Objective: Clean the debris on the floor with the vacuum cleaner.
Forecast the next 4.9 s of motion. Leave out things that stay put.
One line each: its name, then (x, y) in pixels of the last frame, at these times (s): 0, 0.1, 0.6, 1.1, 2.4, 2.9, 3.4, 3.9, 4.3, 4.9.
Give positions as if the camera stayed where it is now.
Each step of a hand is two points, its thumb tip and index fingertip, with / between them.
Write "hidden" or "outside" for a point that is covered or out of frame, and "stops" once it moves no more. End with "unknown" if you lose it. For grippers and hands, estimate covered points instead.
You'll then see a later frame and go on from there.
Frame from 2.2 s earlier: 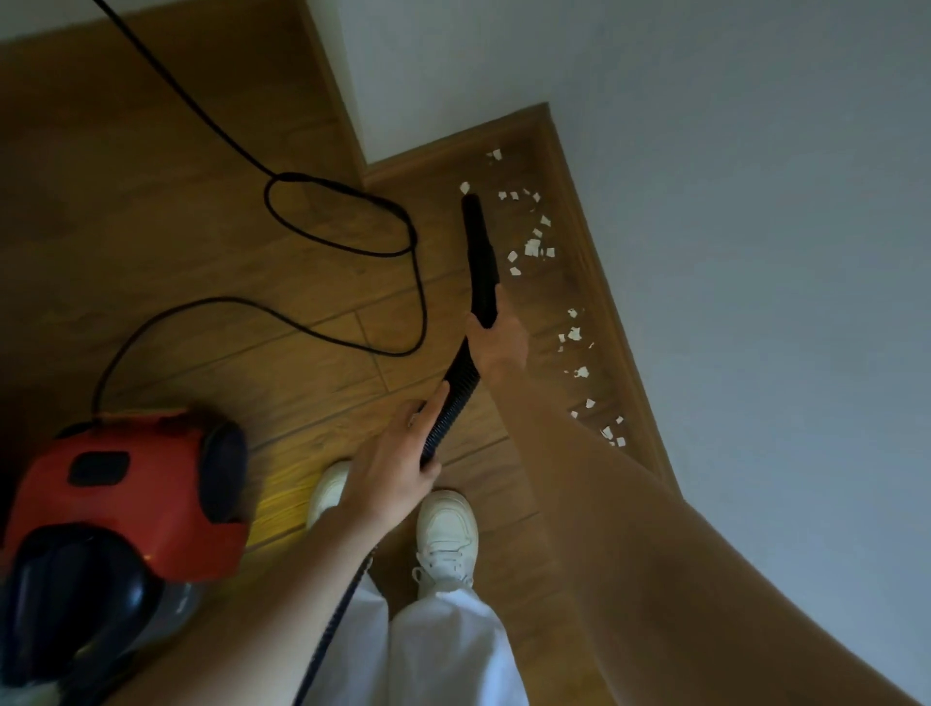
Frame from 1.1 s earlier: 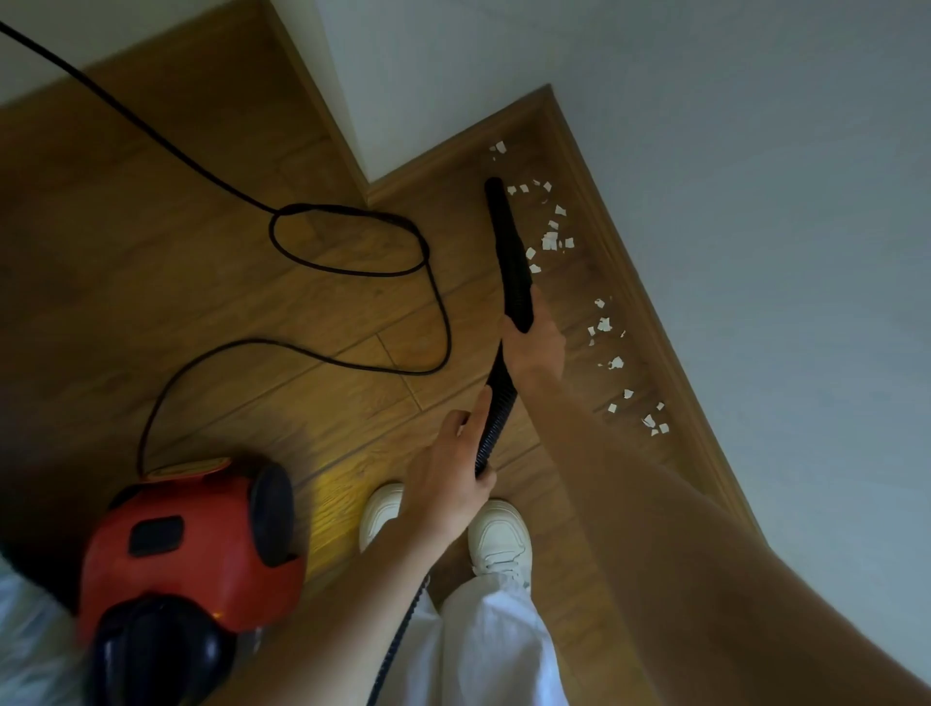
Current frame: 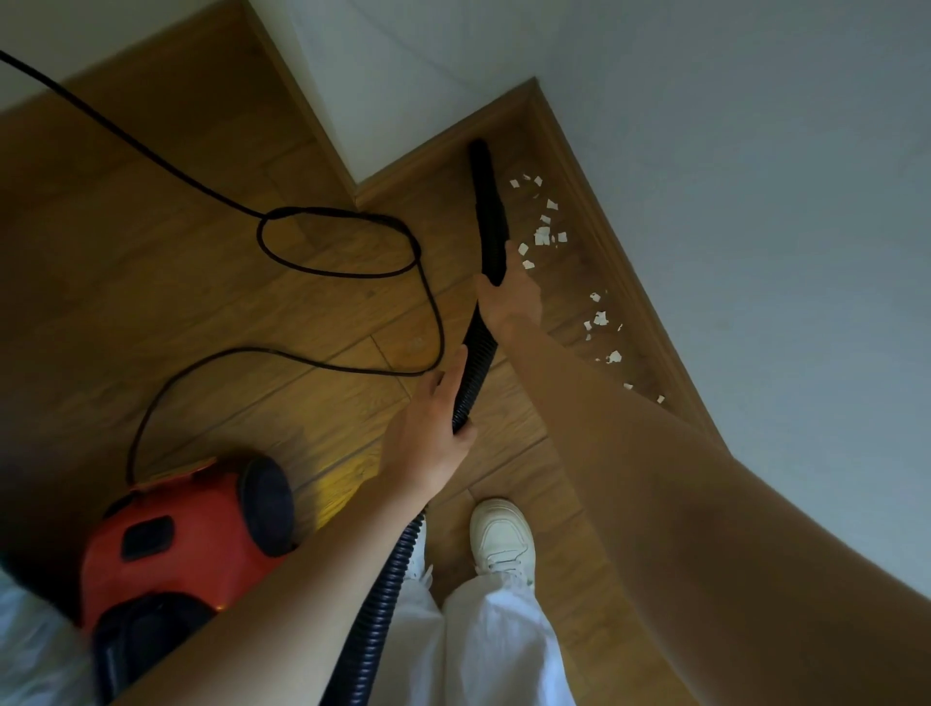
black vacuum hose with nozzle: (495, 269) (507, 276) (535, 307) (562, 323) (546, 297) (567, 371) (515, 356) (583, 401) (551, 384) (571, 438)
left hand: (470, 414)/(459, 342) (479, 418)/(470, 345) (497, 446)/(491, 374) (515, 461)/(513, 388) (504, 432)/(506, 362) (505, 502)/(518, 430) (467, 508)/(480, 434) (525, 547)/(544, 469) (502, 540)/(519, 462) (529, 605)/(547, 519)
right hand: (479, 273)/(511, 240) (495, 278)/(523, 249) (523, 308)/(553, 278) (551, 329)/(581, 299) (531, 301)/(561, 266) (552, 380)/(584, 348) (502, 364)/(536, 323) (568, 409)/(590, 377) (533, 393)/(565, 350) (553, 438)/(581, 399)

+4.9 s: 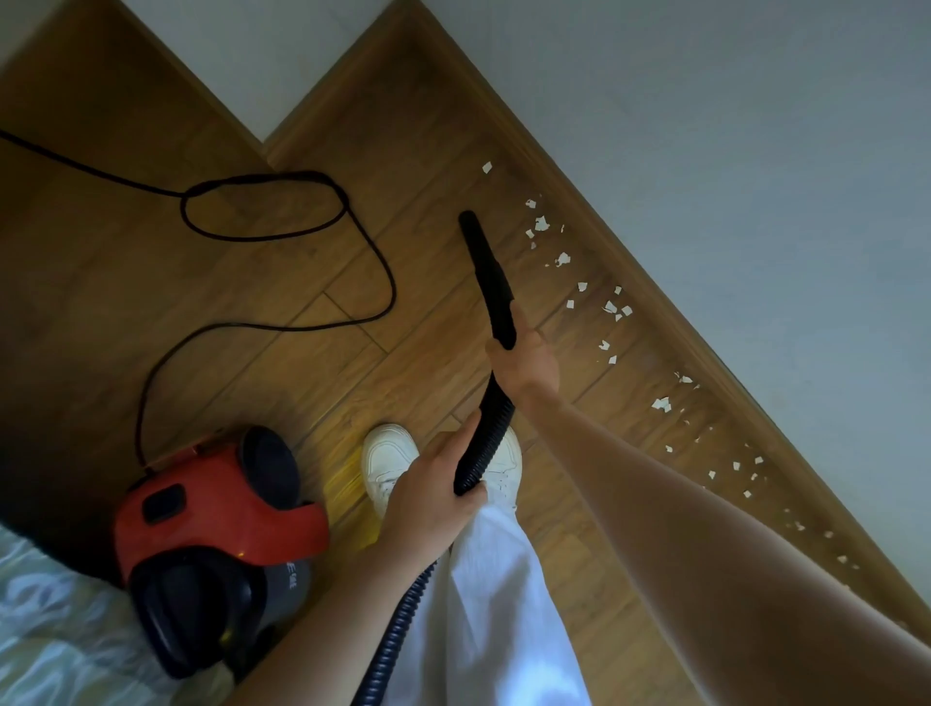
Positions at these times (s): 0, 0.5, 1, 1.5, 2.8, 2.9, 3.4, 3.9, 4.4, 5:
black vacuum hose with nozzle: (503, 329) (513, 264) (542, 349) (566, 321) (627, 439) (628, 441) (555, 360) (625, 485) (562, 439) (656, 532)
left hand: (483, 476)/(484, 399) (475, 398)/(476, 331) (500, 480)/(508, 412) (508, 444)/(521, 378) (565, 559)/(591, 497) (564, 558)/(591, 497) (505, 490)/(516, 425) (555, 604)/(592, 541) (494, 572)/(522, 508) (572, 635)/(613, 578)
right hand: (495, 337)/(517, 296) (506, 278)/(528, 241) (532, 356)/(554, 323) (553, 330)/(571, 303) (609, 443)/(635, 419) (611, 443)/(637, 418) (542, 365)/(570, 332) (604, 488)/(634, 462) (547, 444)/(578, 412) (632, 525)/(660, 504)

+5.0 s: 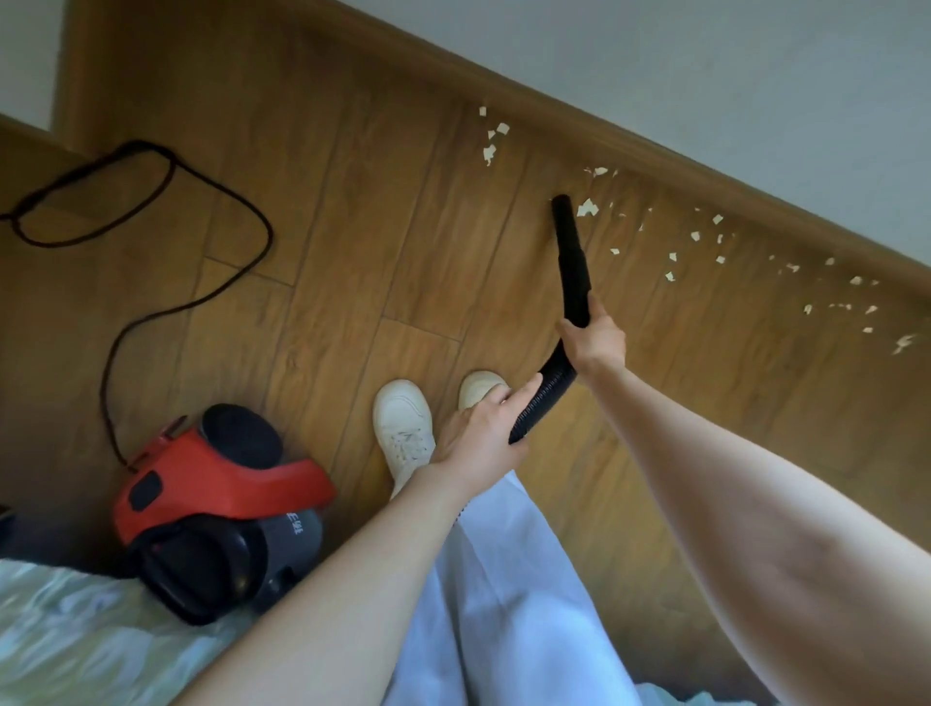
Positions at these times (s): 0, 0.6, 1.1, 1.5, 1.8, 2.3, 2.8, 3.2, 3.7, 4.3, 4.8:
black vacuum hose with nozzle: (577, 310) (470, 254) (548, 242) (455, 203) (519, 233) (503, 255) (492, 269) (513, 296) (560, 290) (710, 345) (600, 297)
left hand: (518, 434)/(538, 366) (443, 394)/(441, 324) (495, 379)/(510, 306) (430, 345)/(425, 275) (469, 364)/(480, 295) (462, 391)/(465, 321) (463, 407)/(466, 335) (480, 434)/(484, 360) (517, 419)/(530, 350) (649, 460)/(682, 404) (582, 432)/(589, 369)
right hand: (565, 320)/(592, 291) (463, 265)/(487, 226) (537, 256)/(564, 227) (452, 216)/(476, 177) (513, 249)/(536, 220) (492, 267)/(520, 235) (485, 280)/(510, 244) (506, 306)/(534, 272) (549, 300)/(573, 267) (691, 350)/(701, 333) (586, 307)/(601, 279)

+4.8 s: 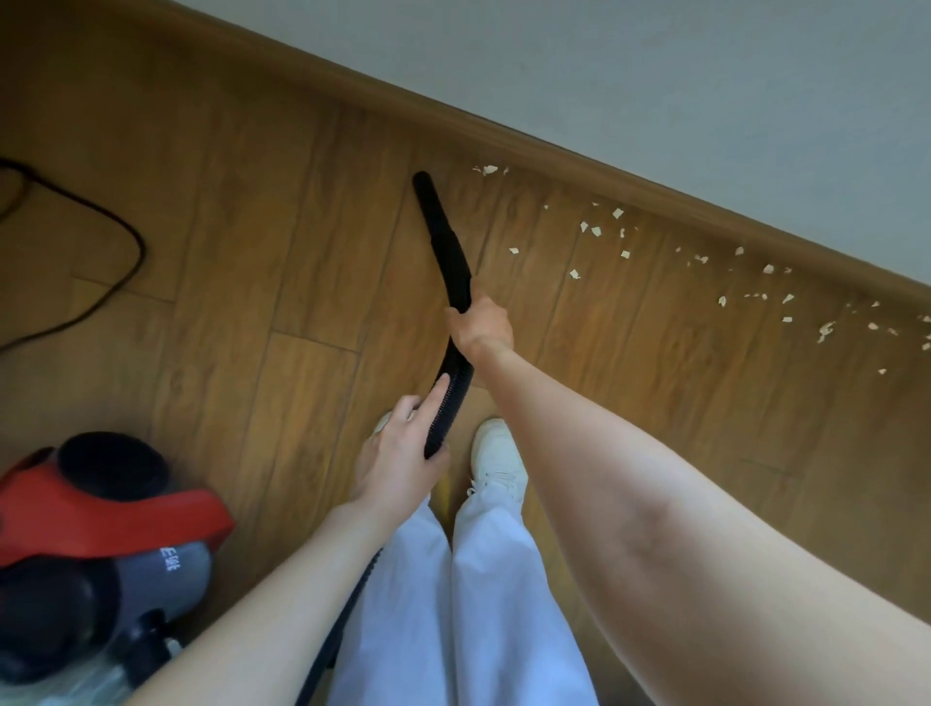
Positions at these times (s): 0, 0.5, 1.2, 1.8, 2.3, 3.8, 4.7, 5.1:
black vacuum hose with nozzle: (460, 294) (554, 307) (539, 387) (548, 378) (558, 356) (653, 354) (716, 336) (733, 352)
left hand: (439, 440)/(442, 370) (492, 438)/(513, 372) (482, 526)/(505, 454) (497, 516)/(520, 444) (503, 491)/(527, 418) (581, 456)/(620, 401) (653, 459)/(693, 398) (697, 480)/(727, 417)
right hand: (455, 306)/(476, 276) (543, 322)/(560, 308) (532, 397)/(551, 378) (536, 387)/(549, 369) (548, 364)/(564, 347) (635, 360)/(644, 353) (692, 345)/(697, 339) (711, 357)/(708, 351)

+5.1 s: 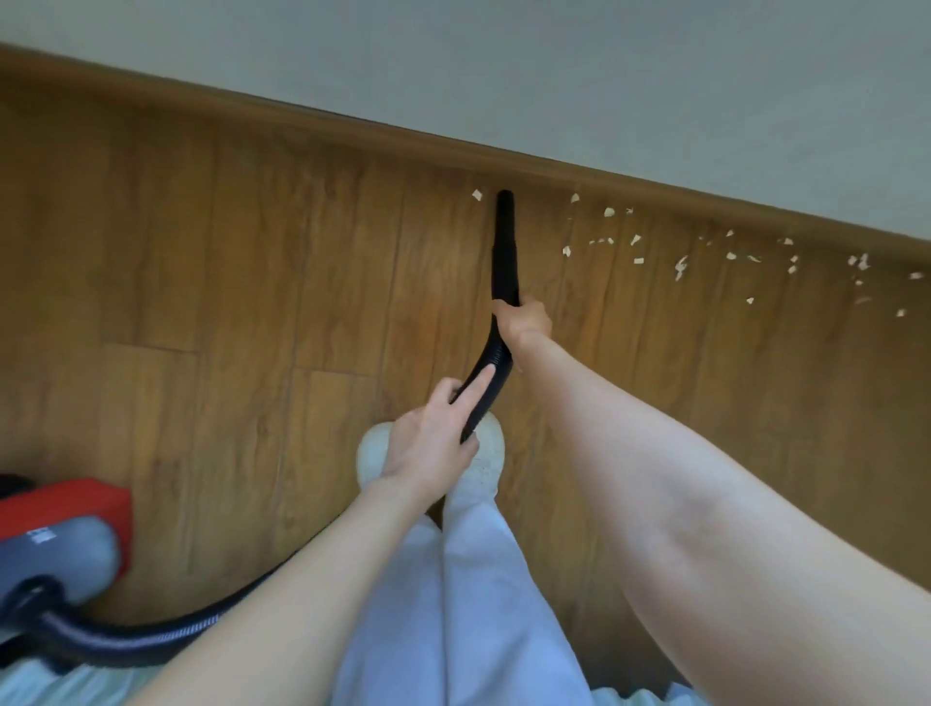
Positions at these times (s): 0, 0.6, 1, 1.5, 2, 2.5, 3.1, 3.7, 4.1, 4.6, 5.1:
black vacuum hose with nozzle: (505, 293) (521, 317) (506, 351) (568, 360) (547, 362) (606, 366) (558, 350) (613, 408) (665, 351) (645, 321) (684, 308)
left hand: (467, 426)/(480, 356) (480, 450)/(495, 383) (471, 476)/(482, 410) (507, 472)/(534, 413) (505, 482)/(523, 420) (527, 464)/(561, 412) (519, 475)/(540, 413) (569, 555)/(603, 481) (614, 456)/(642, 401) (639, 445)/(650, 381) (649, 420)/(668, 362)
right hand: (500, 302)/(512, 298) (515, 320)/(535, 306) (487, 363)/(521, 328) (556, 373)/(582, 347) (534, 374)/(558, 343) (592, 382)/(617, 361) (551, 366)/(568, 333) (602, 428)/(611, 392) (651, 365)/(665, 341) (636, 337)/(640, 304) (672, 326)/(679, 300)

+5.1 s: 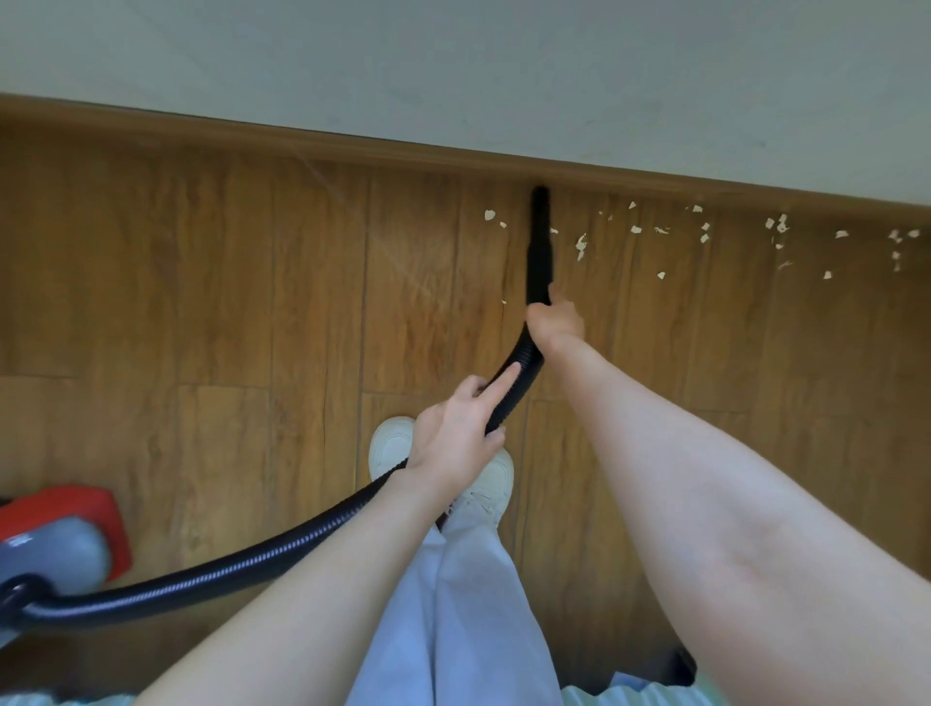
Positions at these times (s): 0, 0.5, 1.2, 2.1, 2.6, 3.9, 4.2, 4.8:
black vacuum hose with nozzle: (538, 293) (493, 328) (558, 346) (569, 359) (499, 447) (678, 400) (769, 390) (670, 334)
red canister vacuum cleaner: (52, 550) (52, 550) (52, 550) (52, 550) (52, 550) (52, 550) (440, 546) (400, 546)
left hand: (495, 418)/(509, 354) (486, 468)/(489, 398) (514, 470)/(532, 405) (522, 483)/(543, 419) (499, 606)/(501, 531) (647, 523)/(671, 460) (757, 496)/(771, 439) (705, 451)/(682, 390)
right hand: (537, 313)/(553, 283) (493, 347)/(504, 308) (552, 361)/(571, 331) (560, 374)/(581, 343) (500, 462)/(509, 419) (663, 416)/(668, 378) (748, 404)/(754, 370) (655, 348)/(652, 306)

